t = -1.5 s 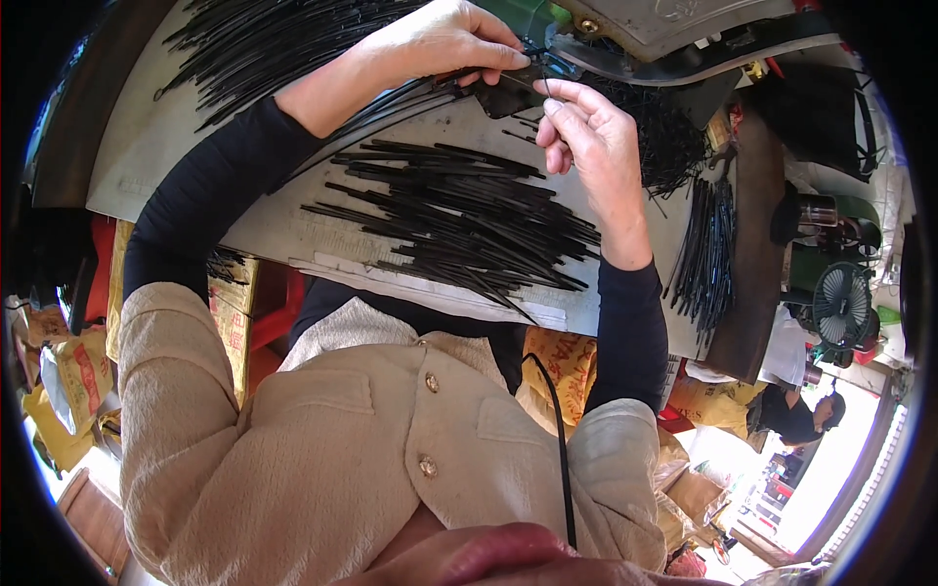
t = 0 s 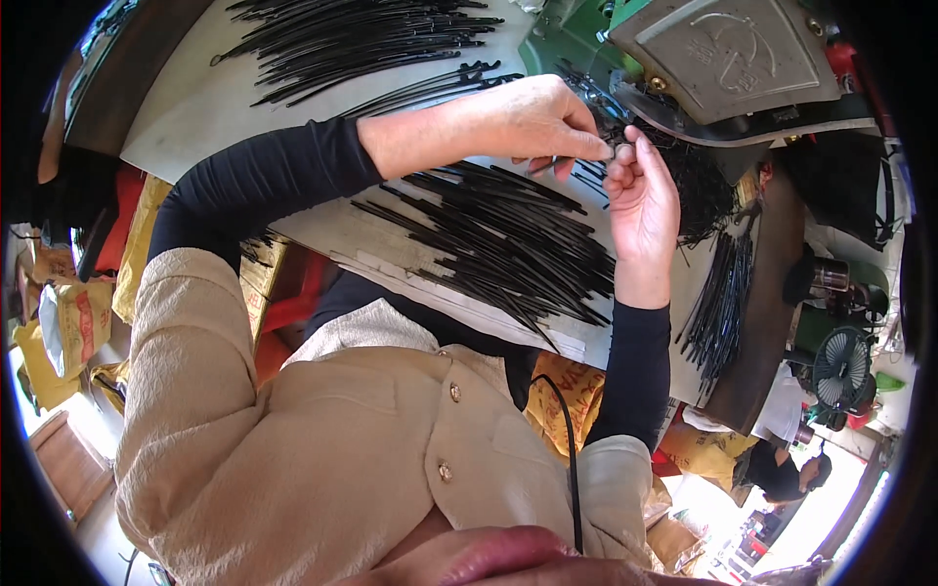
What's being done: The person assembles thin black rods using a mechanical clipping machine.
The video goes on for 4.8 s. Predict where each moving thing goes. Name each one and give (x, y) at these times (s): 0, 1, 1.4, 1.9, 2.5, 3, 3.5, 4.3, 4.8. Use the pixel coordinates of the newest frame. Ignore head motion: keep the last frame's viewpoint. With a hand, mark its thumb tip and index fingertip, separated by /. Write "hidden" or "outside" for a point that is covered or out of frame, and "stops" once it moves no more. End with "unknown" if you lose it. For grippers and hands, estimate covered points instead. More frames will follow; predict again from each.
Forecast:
short black channel rod: (589, 152) (616, 207) (602, 217) (588, 218) (590, 211) (597, 213) (568, 191) (598, 140) (605, 102)
thin black wire link: hidden (605, 160) (586, 169) (578, 143) (581, 142) (585, 145) (567, 134) hidden hidden
long black channel rib: hidden (396, 47) (415, 60) (470, 107) (464, 130) (479, 132) (480, 128) (507, 124) (542, 83)
left hand: (605, 150)/(586, 157) (446, 46)/(432, 43) (495, 42)/(494, 45) (557, 97)/(553, 81) (571, 98)/(574, 78) (580, 102)/(569, 110) (585, 102)/(575, 114) (571, 134)/(545, 139) (574, 79)/(550, 91)
right hand: (652, 148)/(635, 131) (633, 141)/(609, 138) (609, 143)/(584, 143) (577, 145)/(559, 138) (582, 136)/(566, 130) (589, 138)/(567, 132) (562, 149)/(535, 148) (630, 139)/(604, 124) (659, 130)/(639, 119)

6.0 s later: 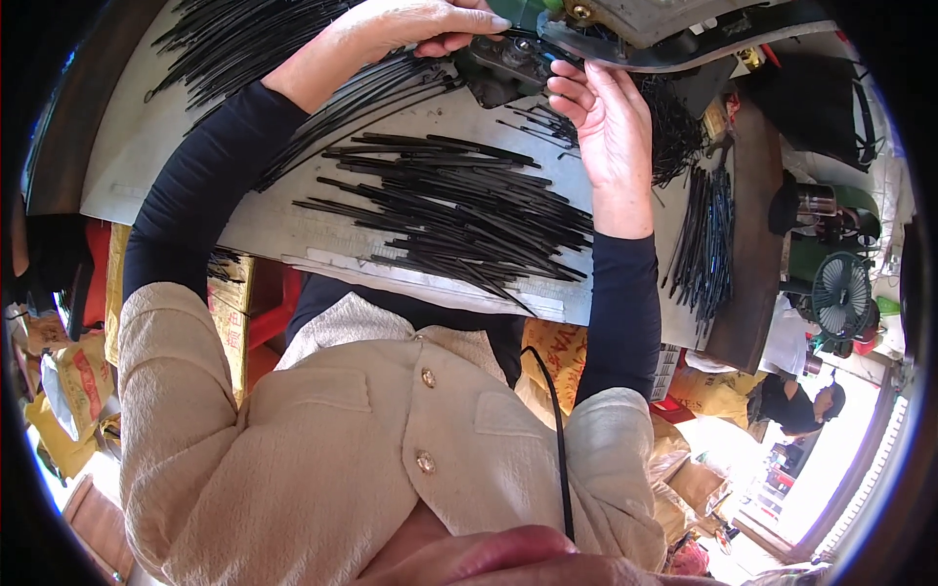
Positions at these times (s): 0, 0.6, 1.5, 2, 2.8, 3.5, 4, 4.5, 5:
short black channel rod: (539, 47) (544, 49) (544, 50) (531, 117) (521, 204) (503, 208) (504, 204) (504, 198) (487, 195)
long black channel rib: (476, 35) (485, 37) (486, 40) (457, 101) (515, 156) (509, 157) (510, 155) (515, 149) (501, 147)
thin black rod with end fitting: hidden hidden hidden hidden (355, 113) (398, 103) (394, 105) (404, 97) (406, 102)
left hand: (508, 22)/(471, 44) (513, 24)/(478, 44) (507, 30)/(488, 45) (510, 95)/(483, 103) (461, 64)/(446, 58) (495, 43)/(508, 37) (503, 43)/(515, 36) (511, 39)/(519, 31) (512, 43)/(521, 32)

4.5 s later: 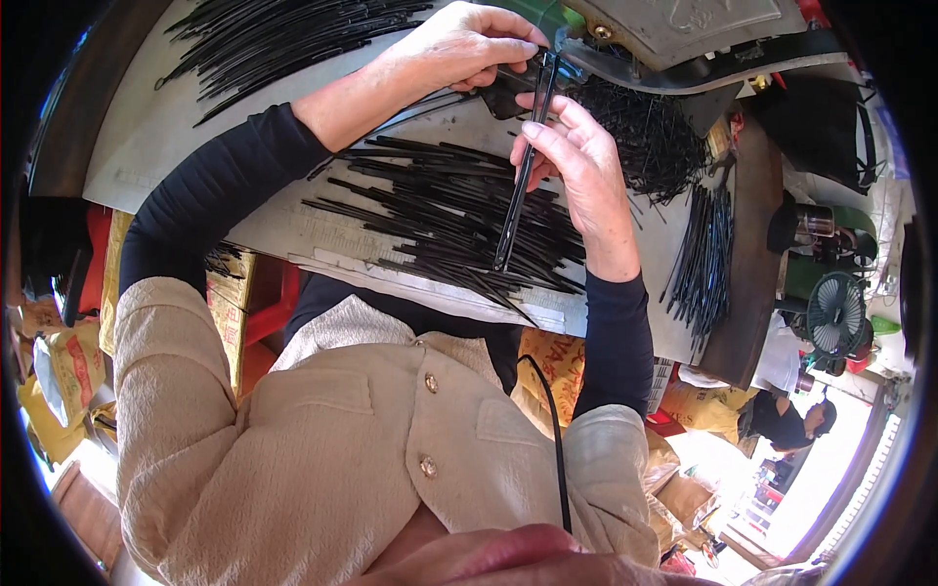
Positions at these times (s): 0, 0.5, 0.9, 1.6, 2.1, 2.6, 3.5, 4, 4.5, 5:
short black channel rod: (513, 209) (496, 206) (504, 209) (522, 203) (512, 196) (510, 194) (669, 265) hidden hidden hidden
long black channel rib: (526, 161) (512, 159) (519, 163) (537, 174) (532, 166) (530, 164) (671, 229) hidden hidden hidden
thin black rod with end fitting: (418, 103) (419, 107) (423, 109) (448, 143) (454, 142) (455, 144) (669, 236) hidden hidden hidden
thin black wire link: hidden hidden hidden hidden hidden hidden hidden (599, 169) (601, 154) (541, 134)
short black channel rod: hidden hidden hidden hidden hidden hidden hidden (487, 171) (464, 136) (474, 126)
left hand: (529, 52)/(536, 43) (528, 55)/(537, 45) (538, 54)/(517, 67) (537, 65)/(528, 87) (538, 63)/(526, 88) (540, 64)/(519, 89) (523, 89)/(496, 107) (498, 161)/(493, 148) (513, 127)/(500, 119) (510, 122)/(506, 105)
right hand: (533, 123)/(517, 101) (524, 120)/(512, 105) (534, 114)/(517, 105) (540, 103)/(533, 100) (535, 98)/(530, 96) (535, 93)/(525, 95) (666, 181)/(651, 173) (617, 185)/(621, 170) (598, 152)/(601, 148) (542, 122)/(537, 117)

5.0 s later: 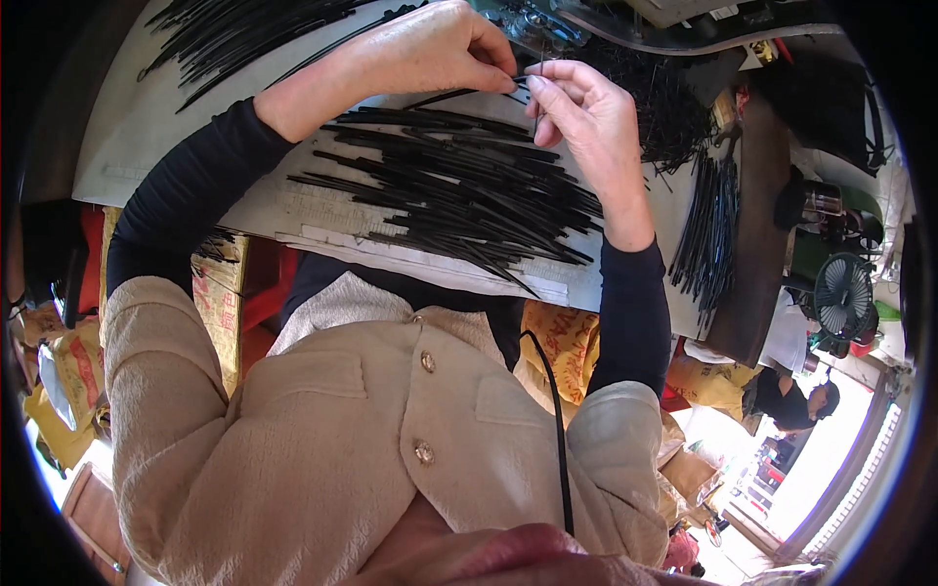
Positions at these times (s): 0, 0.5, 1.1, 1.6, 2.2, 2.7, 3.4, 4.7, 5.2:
thin black wire link: (538, 97) (562, 80) (572, 77) (523, 102) (523, 69) (532, 65) (544, 59) hidden (576, 81)
short black channel rod: (466, 91) (509, 63) (512, 29) (506, 37) (471, 46) (464, 43) (488, 27) (572, 101) (604, 131)
short black channel rod: hidden (502, 68) (487, 18) (482, 11) (471, 37) (460, 42) (488, 33) (464, 115) (464, 115)
left hand: (504, 86)/(500, 69) (503, 72)/(505, 56) (509, 30)/(507, 37) (503, 5)/(505, 17) (509, 37)/(498, 44) (500, 25)/(495, 48) (525, 13)/(515, 31) (397, 8)/(389, 3) (320, 11)/(311, 14)
right hand: (539, 84)/(533, 79) (557, 69)/(546, 75) (569, 73)/(559, 80) (531, 89)/(522, 96) (524, 61)/(513, 68) unknown

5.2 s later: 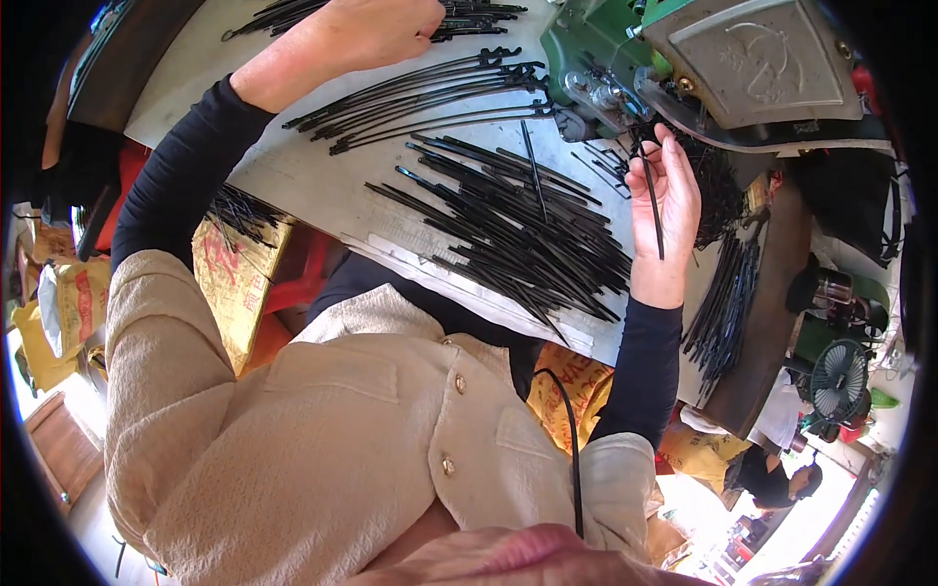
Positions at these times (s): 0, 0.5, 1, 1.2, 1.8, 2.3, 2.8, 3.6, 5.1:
thin black wire link: (636, 152) (564, 164) (641, 166) (686, 223) (660, 182) (635, 135) (600, 141) (610, 132) hidden
short black channel rod: (652, 202) (558, 209) (599, 249) (654, 275) (638, 273) (630, 224) (608, 226) (615, 210) (615, 127)
long black channel rib: (403, 29) (423, 60) (473, 113) (473, 112) (468, 118) (471, 123) (478, 136) (495, 128) (534, 109)
left hand: (427, 31)/(416, 30) (505, 38)/(492, 34) (558, 77)/(556, 69) (559, 73)/(556, 68) (552, 81)/(564, 70) (560, 80)/(570, 69) (585, 97)/(595, 88) (605, 94)/(616, 83) (595, 122)/(567, 123)
right hand: (676, 144)/(659, 130) (567, 160)/(544, 171) (641, 184)/(600, 180) (699, 215)/(658, 208) (673, 179)/(635, 175) (640, 140)/(604, 140) (607, 134)/(577, 136) (617, 122)/(587, 120) (628, 136)/(613, 125)

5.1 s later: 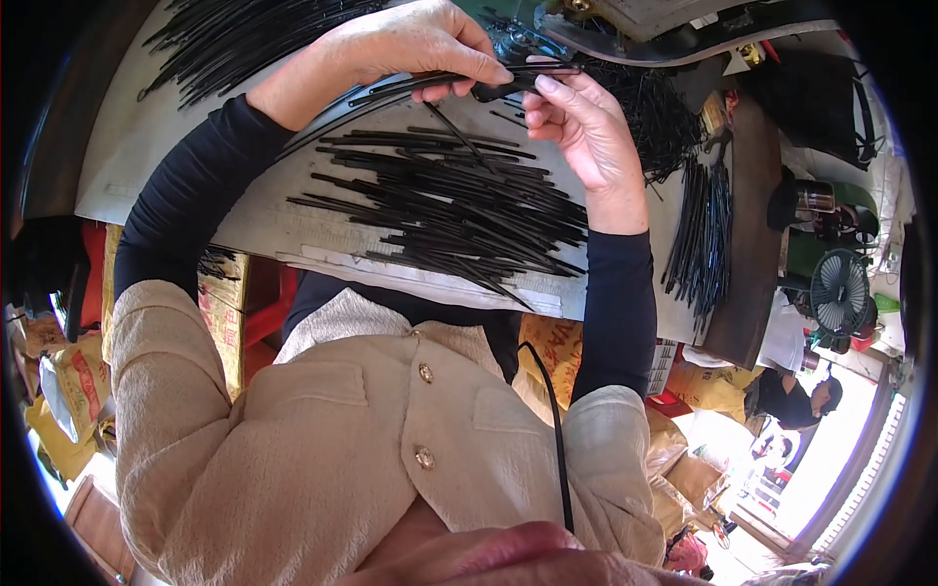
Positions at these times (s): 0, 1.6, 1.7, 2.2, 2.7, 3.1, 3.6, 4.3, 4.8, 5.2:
short black channel rod: (531, 76) (538, 44) (535, 43) (552, 123) (549, 184) (521, 208) (515, 206) (519, 197) stops
long black channel rib: (440, 81) (477, 31) (474, 30) (468, 70) (530, 134) (511, 159) (511, 155) (521, 147) stops
thin black rod with end fitting: hidden (350, 116) (350, 116) (350, 116) (359, 109) (373, 88) (380, 132) (383, 96) (388, 91) (392, 87)
left hand: (506, 76)/(479, 86) (504, 18)/(476, 45) (504, 19)/(479, 46) (507, 60)/(482, 80) (441, 78)/(426, 65) (457, 50)/(448, 50) (491, 40)/(500, 35) (504, 31)/(515, 27) stops
right hand: (545, 82)/(530, 75) (603, 64)/(581, 56) (602, 64)/(581, 55) (550, 85)/(556, 71) (523, 118)/(515, 104) (501, 130)/(489, 106) (504, 121)/(487, 96) (519, 111)/(501, 85) stops

